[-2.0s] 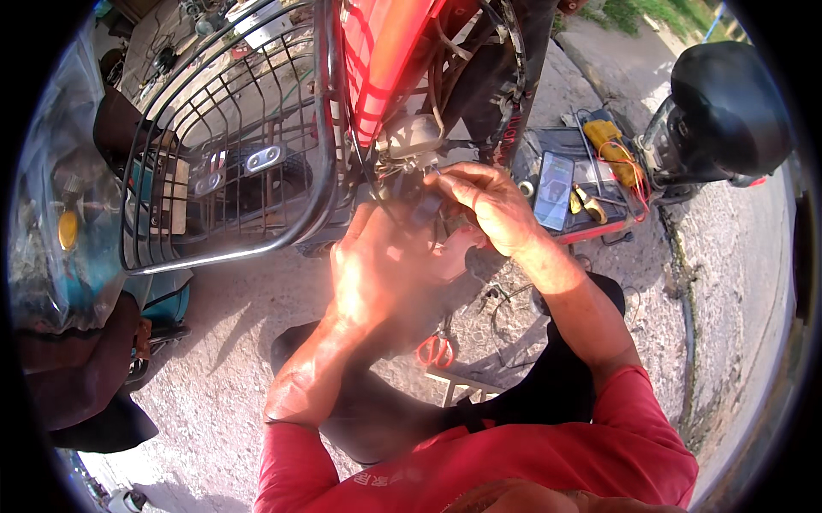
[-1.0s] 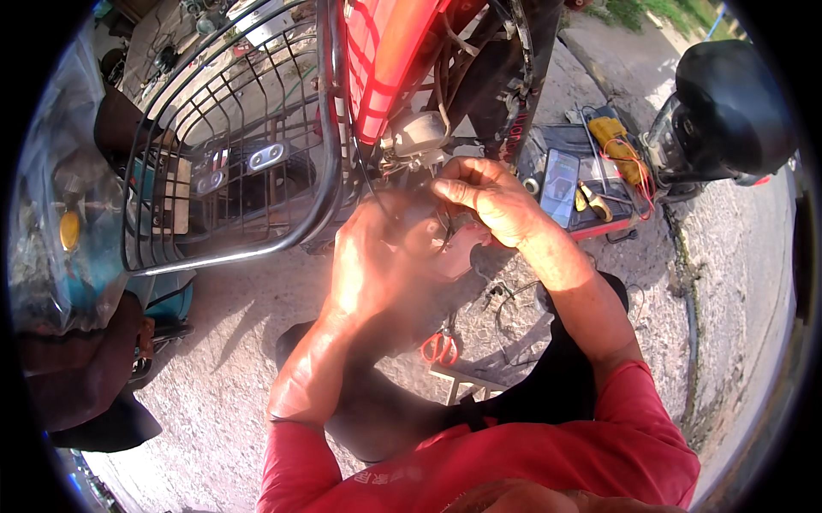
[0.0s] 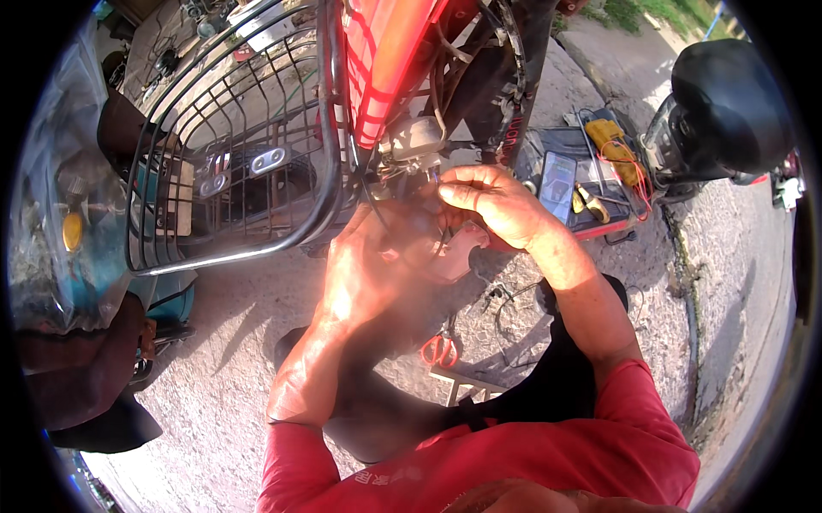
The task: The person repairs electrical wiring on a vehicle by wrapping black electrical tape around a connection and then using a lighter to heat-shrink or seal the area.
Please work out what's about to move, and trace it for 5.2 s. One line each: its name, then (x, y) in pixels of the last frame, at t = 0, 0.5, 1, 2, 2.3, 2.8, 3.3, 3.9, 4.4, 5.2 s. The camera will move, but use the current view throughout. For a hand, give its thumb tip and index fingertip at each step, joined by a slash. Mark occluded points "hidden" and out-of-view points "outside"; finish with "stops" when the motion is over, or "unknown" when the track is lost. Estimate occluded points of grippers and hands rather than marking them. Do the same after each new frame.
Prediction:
left hand: (437, 243)/(398, 244) (439, 238)/(408, 217) (445, 222)/(424, 209) (447, 259)/(434, 247) (419, 237)/(426, 244) (476, 313)/(468, 302) (510, 379)/(516, 346) (500, 360)/(496, 331) stops
right hand: (441, 191)/(425, 196) (438, 191)/(435, 194) (434, 191)/(431, 193) (425, 187)/(423, 189) (432, 176)/(431, 176) (422, 191)/(425, 187) (435, 176)/(429, 180) (445, 194)/(437, 190) (442, 191)/(433, 195) (435, 183)/(433, 182)

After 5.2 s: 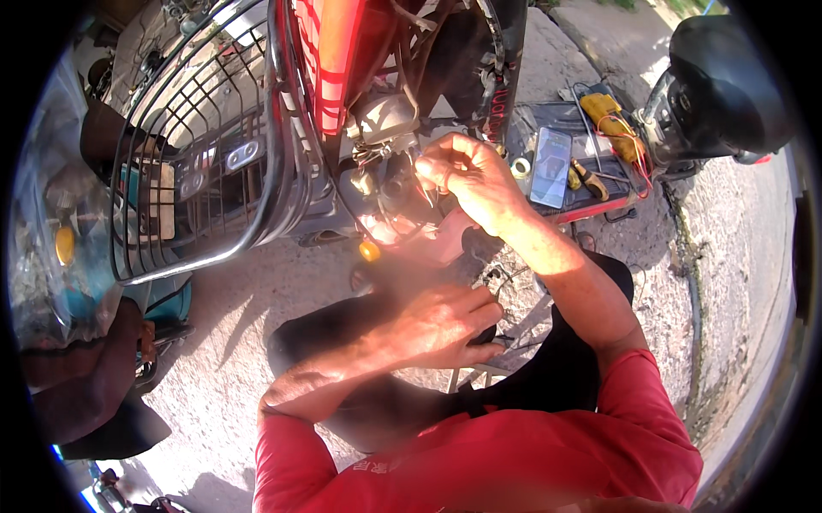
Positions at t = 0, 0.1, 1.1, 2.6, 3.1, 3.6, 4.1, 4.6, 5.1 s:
black electrical tape roll: (483, 333) (483, 333) (536, 344) hidden (549, 342) (541, 334) (530, 292) (511, 244) (513, 241)
left hand: (491, 345)/(488, 320) (491, 345)/(488, 320) (546, 361)/(541, 331) (560, 363)/(562, 335) (555, 356)/(552, 329) (546, 348)/(544, 321) (539, 307)/(535, 280) (519, 261)/(520, 217) (523, 268)/(518, 225)
right hand: (419, 164)/(418, 163) (418, 164)/(417, 162) (563, 190)/(565, 177) (511, 260)/(511, 236) (543, 221)/(545, 199) (549, 193)/(555, 173) (529, 228)/(532, 216) (534, 238)/(524, 250) (536, 222)/(531, 225)

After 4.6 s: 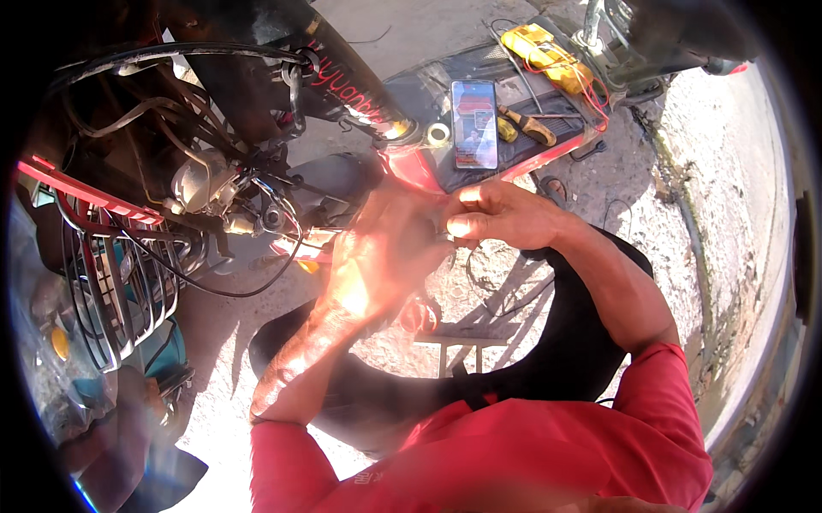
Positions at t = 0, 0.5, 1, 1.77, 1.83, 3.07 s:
black electrical tape roll: (426, 233) (426, 231) (434, 235) (454, 201) (455, 202) (449, 218)
left hand: (439, 251)/(427, 202) (444, 260)/(430, 210) (457, 269)/(445, 207) (413, 207)/(415, 208) (413, 206)/(417, 205) (415, 234)/(412, 239)
right hand: (451, 221)/(451, 232) (450, 201)/(447, 204) (440, 238)/(407, 206) (464, 213)/(461, 183) (464, 217)/(458, 185) (460, 213)/(452, 216)

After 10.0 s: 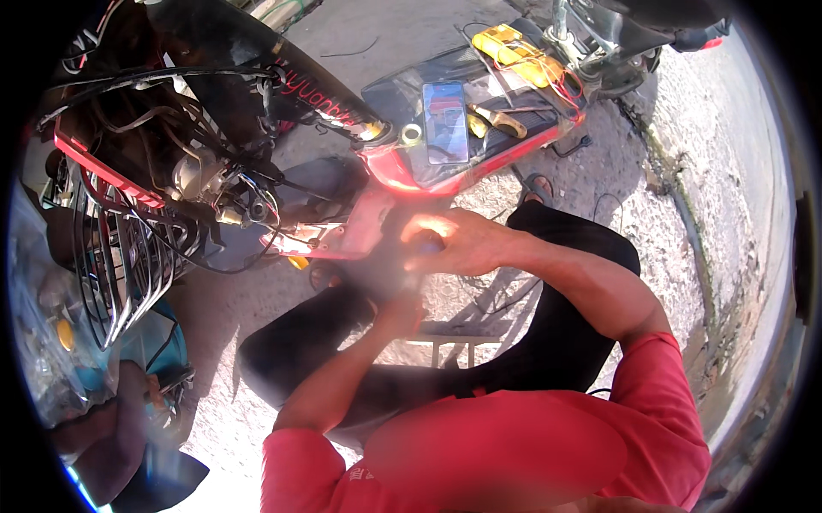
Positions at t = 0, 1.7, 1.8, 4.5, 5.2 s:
black electrical tape roll: (428, 241) hidden hidden (455, 297) (456, 302)
left hand: (428, 315)/(413, 297) (433, 247)/(414, 219) (437, 256)/(419, 223) (459, 320)/(454, 274) (460, 323)/(456, 278)
right hand: (411, 267)/(417, 242) (450, 170)/(460, 140) (452, 165)/(461, 136) (442, 205)/(446, 182) (443, 208)/(450, 187)

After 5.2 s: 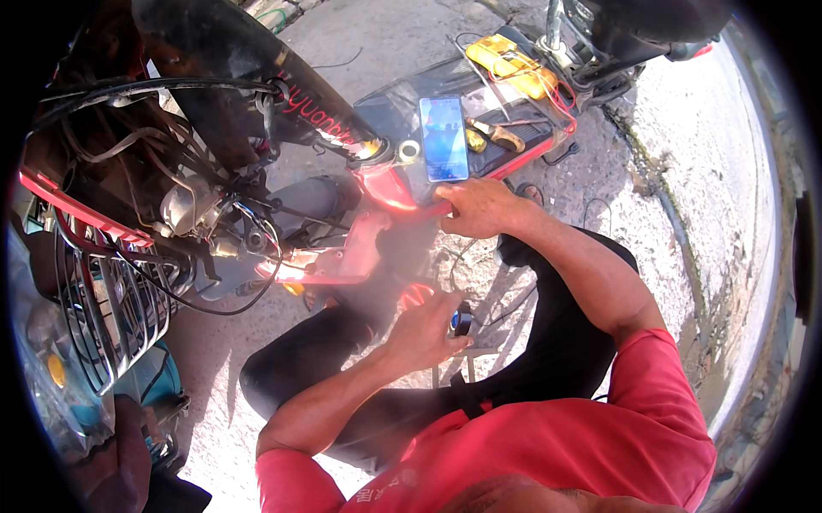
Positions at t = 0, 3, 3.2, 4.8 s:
right hand: (444, 226)/(449, 204) (435, 252)/(431, 228) (434, 253)/(430, 230) (431, 259)/(432, 238)

